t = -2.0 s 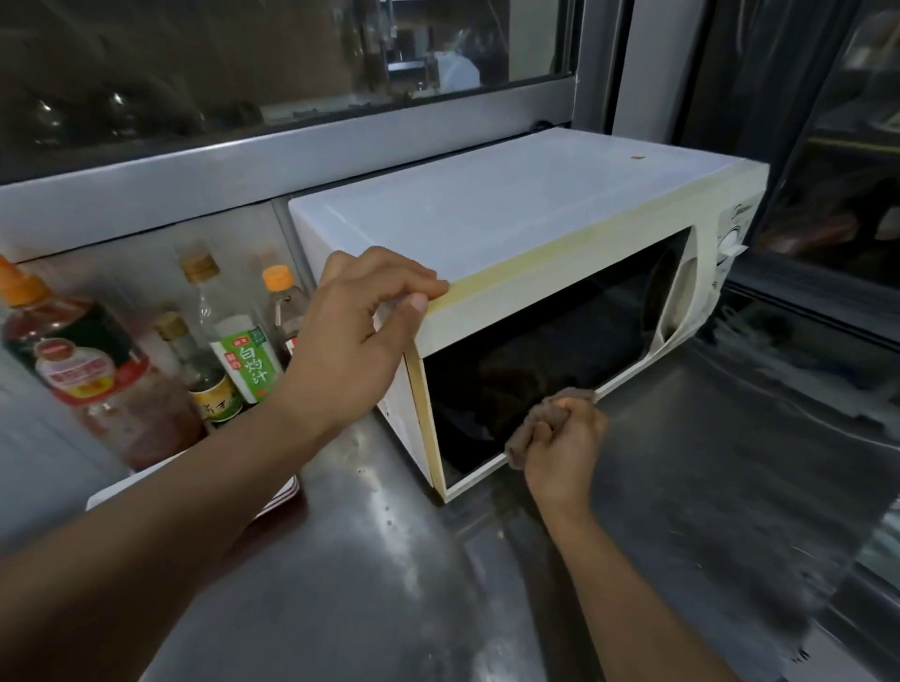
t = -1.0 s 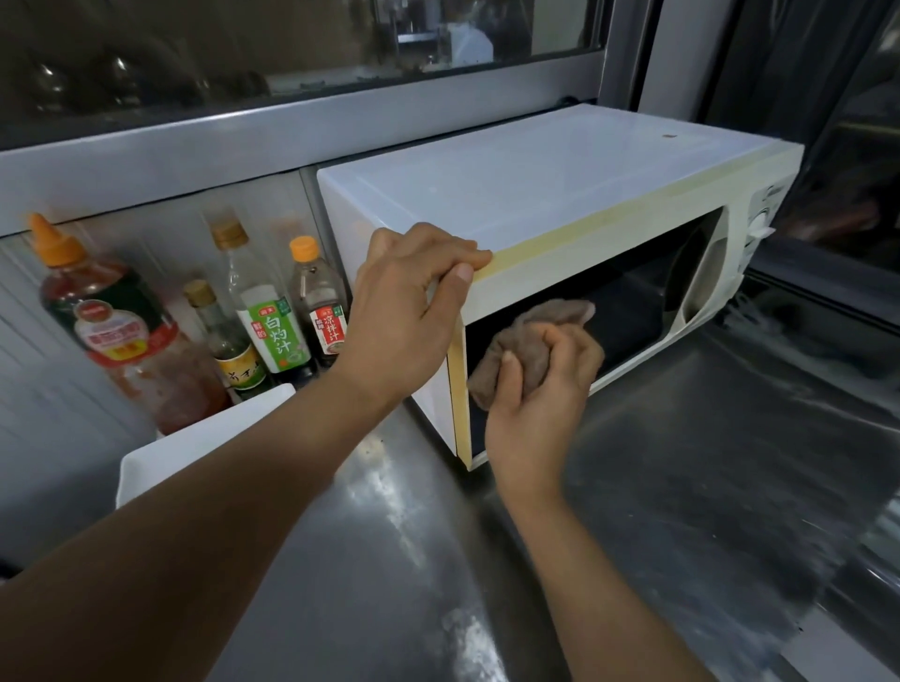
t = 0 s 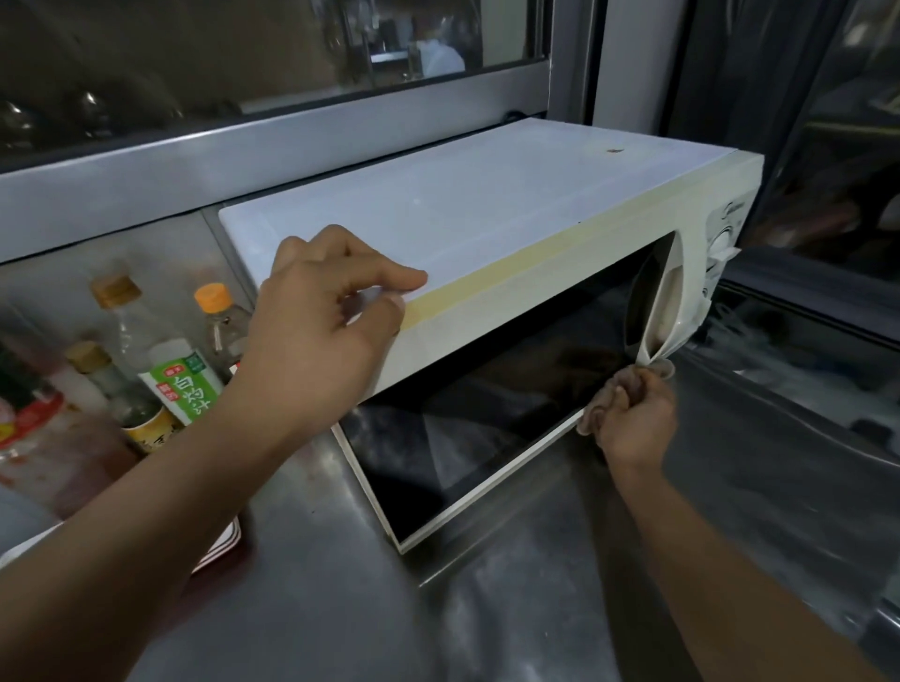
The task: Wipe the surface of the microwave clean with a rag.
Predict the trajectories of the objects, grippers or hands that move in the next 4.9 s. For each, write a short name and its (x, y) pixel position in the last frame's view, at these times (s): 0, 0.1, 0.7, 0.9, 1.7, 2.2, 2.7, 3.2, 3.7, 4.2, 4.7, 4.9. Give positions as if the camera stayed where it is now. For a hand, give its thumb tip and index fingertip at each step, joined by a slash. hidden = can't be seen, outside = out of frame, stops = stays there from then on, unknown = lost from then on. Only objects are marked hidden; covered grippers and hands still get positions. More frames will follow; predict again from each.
brown cleaning rag: (616, 392) (616, 392) (580, 422) (610, 402) (485, 500) (416, 552) (355, 632) outside outside outside (281, 322) (318, 327)
left hand: (390, 283)/(429, 265) (393, 285)/(430, 265) (394, 282)/(429, 262) (391, 280)/(428, 257) (304, 363)/(345, 325) (292, 362)/(344, 316) (294, 406)/(338, 317) outside outside outside (121, 406)/(153, 308) (178, 363)/(196, 267)
right hand: (625, 390)/(625, 376) (627, 387)/(621, 375) (595, 409)/(608, 386) (620, 392)/(635, 369) (507, 484)/(514, 462) (441, 534)/(441, 517) (374, 591)/(367, 564) outside/(316, 591) outside outside (291, 411)/(283, 374) (307, 418)/(318, 372)

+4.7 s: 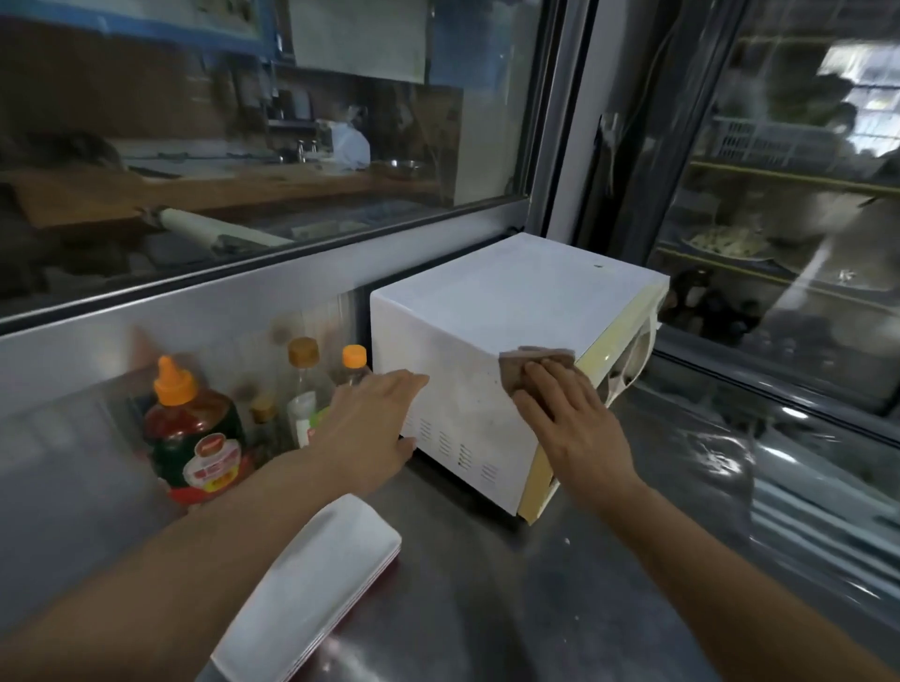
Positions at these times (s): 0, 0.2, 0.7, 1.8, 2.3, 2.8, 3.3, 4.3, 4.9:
brown cleaning rag: (532, 368) (532, 371) (523, 389) (438, 334) (413, 312) (390, 304) (404, 323) (457, 375) (520, 390)
left hand: (417, 429)/(428, 364) (413, 401)/(431, 337) (401, 361)/(425, 303) (369, 339)/(392, 286) (369, 342)/(381, 273) (360, 359)/(381, 281) (360, 362)/(391, 289) (401, 386)/(429, 304) (415, 396)/(448, 322)
right hand: (550, 416)/(532, 398) (535, 423)/(528, 397) (522, 446)/(491, 403) (434, 397)/(415, 357) (422, 355)/(406, 322) (397, 359)/(378, 323) (415, 372)/(399, 335) (468, 420)/(450, 382) (530, 434)/(507, 390)

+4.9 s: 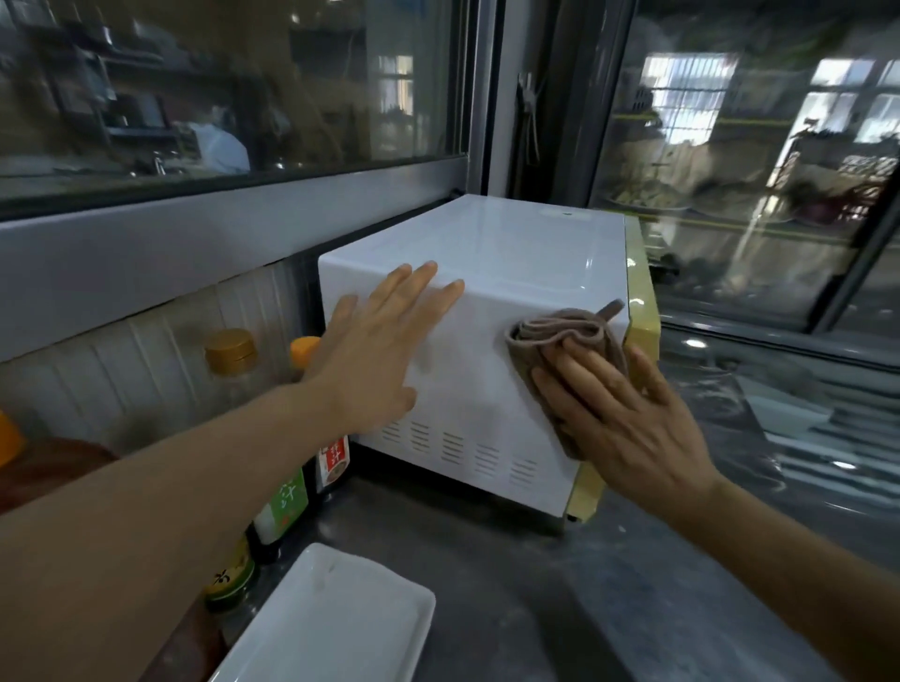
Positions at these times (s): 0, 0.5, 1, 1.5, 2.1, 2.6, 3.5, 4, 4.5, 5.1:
brown cleaning rag: (562, 347) (609, 346) (564, 447) (535, 437) (483, 428) (444, 436) (386, 426) (507, 471) (480, 461) (601, 506)
left hand: (412, 390)/(450, 273) (426, 393)/(453, 277) (412, 389)/(445, 276) (358, 369)/(399, 259) (351, 365)/(400, 259) (352, 368)/(403, 260) (360, 372)/(399, 262) (403, 360)/(429, 255) (447, 374)/(481, 279) (454, 379)/(484, 279)
right hand: (586, 404)/(548, 350) (621, 405)/(599, 348) (592, 488)/(549, 441) (562, 494)/(516, 447) (512, 480)/(472, 440) (482, 486)/(449, 461) (409, 473)/(367, 453) (578, 546)/(521, 509) (532, 523)/(484, 499) (642, 588)/(611, 537)

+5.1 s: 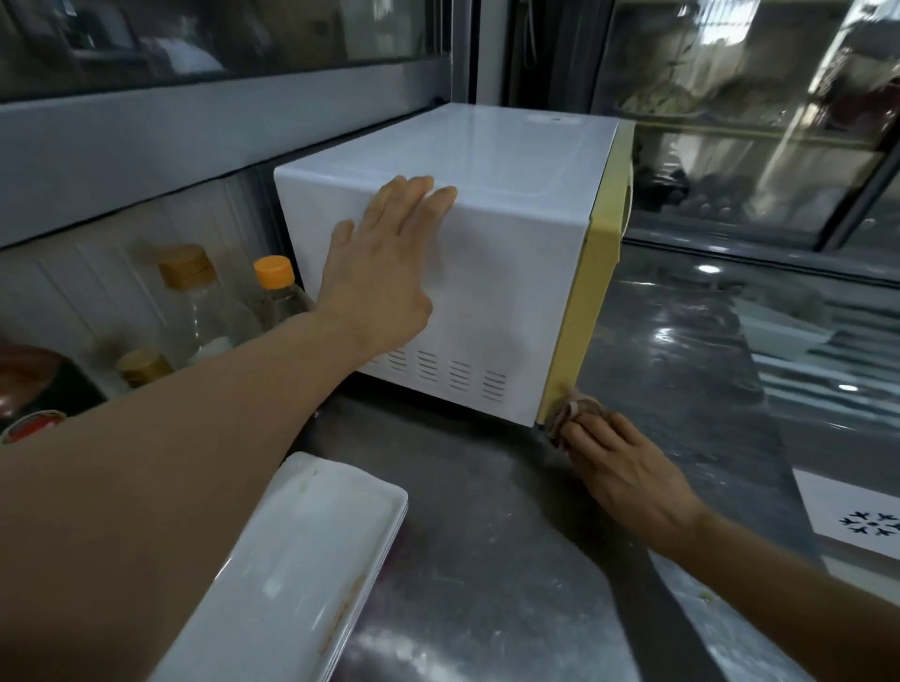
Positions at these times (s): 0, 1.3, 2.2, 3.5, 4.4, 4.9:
brown cleaning rag: (570, 415) (589, 281) (552, 386) (642, 407) hidden hidden
left hand: (417, 292)/(442, 184) (470, 307)/(506, 190) (500, 309)/(506, 193) (481, 323)/(508, 180) unknown
right hand: (603, 486)/(576, 442) (596, 258)/(626, 266) (553, 380)/(579, 382) (637, 391)/(650, 369) unknown

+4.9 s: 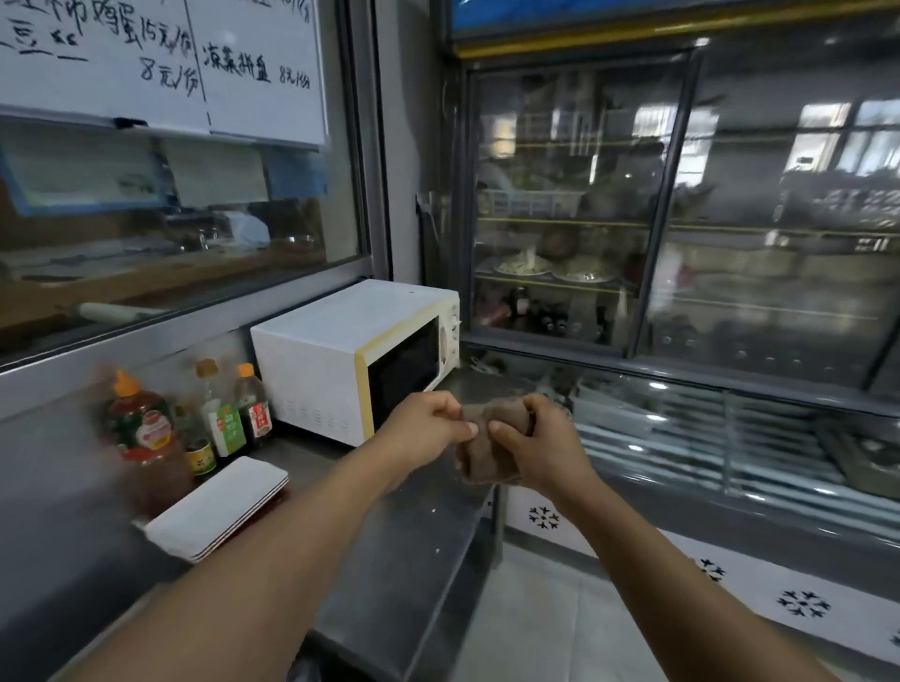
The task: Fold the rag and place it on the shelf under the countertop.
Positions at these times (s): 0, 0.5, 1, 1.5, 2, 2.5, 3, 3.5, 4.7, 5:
brown cleaning rag: (491, 440) (670, 395) (644, 361) (575, 370) (566, 402) (573, 440) (551, 493) (513, 539) (500, 527) (500, 527)
left hand: (477, 427)/(464, 428) (650, 353)/(652, 356) (625, 324)/(631, 326) (542, 350)/(538, 356) (536, 399)/(535, 411) (548, 451)/(548, 462) (528, 501)/(523, 513) (493, 549)/(489, 560) (492, 563)/(474, 561) (525, 538)/(508, 533)
right hand: (490, 420)/(503, 413) (705, 404)/(704, 393) (671, 386)/(642, 375) (594, 377)/(587, 374) (578, 400)/(576, 393) (581, 436)/(579, 429) (558, 487)/(553, 481) (516, 527)/(512, 522) (512, 547)/(497, 530) (543, 518)/(527, 503)

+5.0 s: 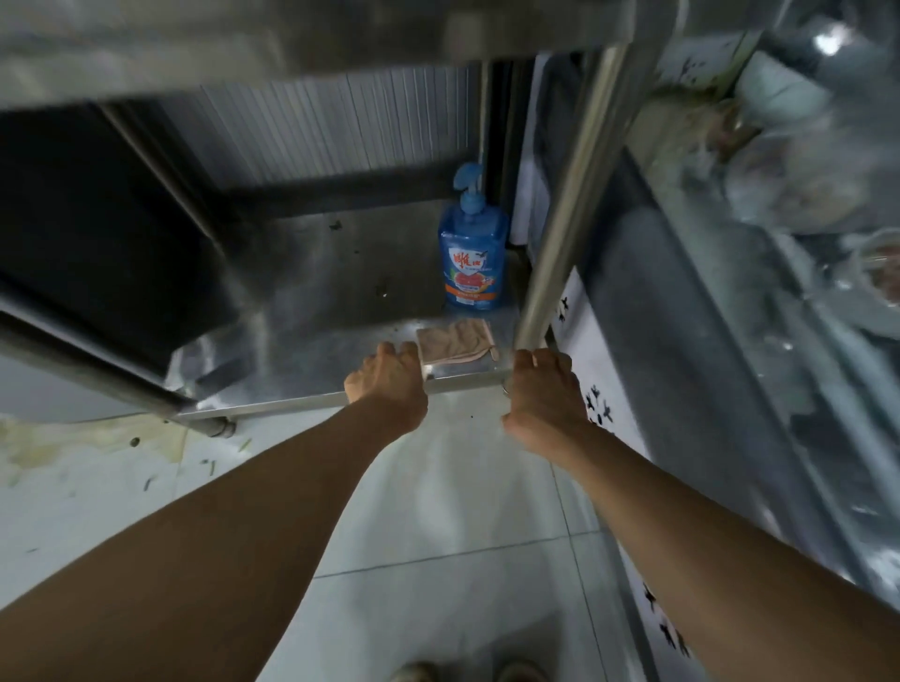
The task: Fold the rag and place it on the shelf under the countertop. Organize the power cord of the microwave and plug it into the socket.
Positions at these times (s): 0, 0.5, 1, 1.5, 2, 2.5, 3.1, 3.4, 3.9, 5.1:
left hand: (421, 388)/(410, 349) (503, 234)/(477, 135) unknown
right hand: (505, 405)/(517, 352) (756, 314)/(760, 127) unknown

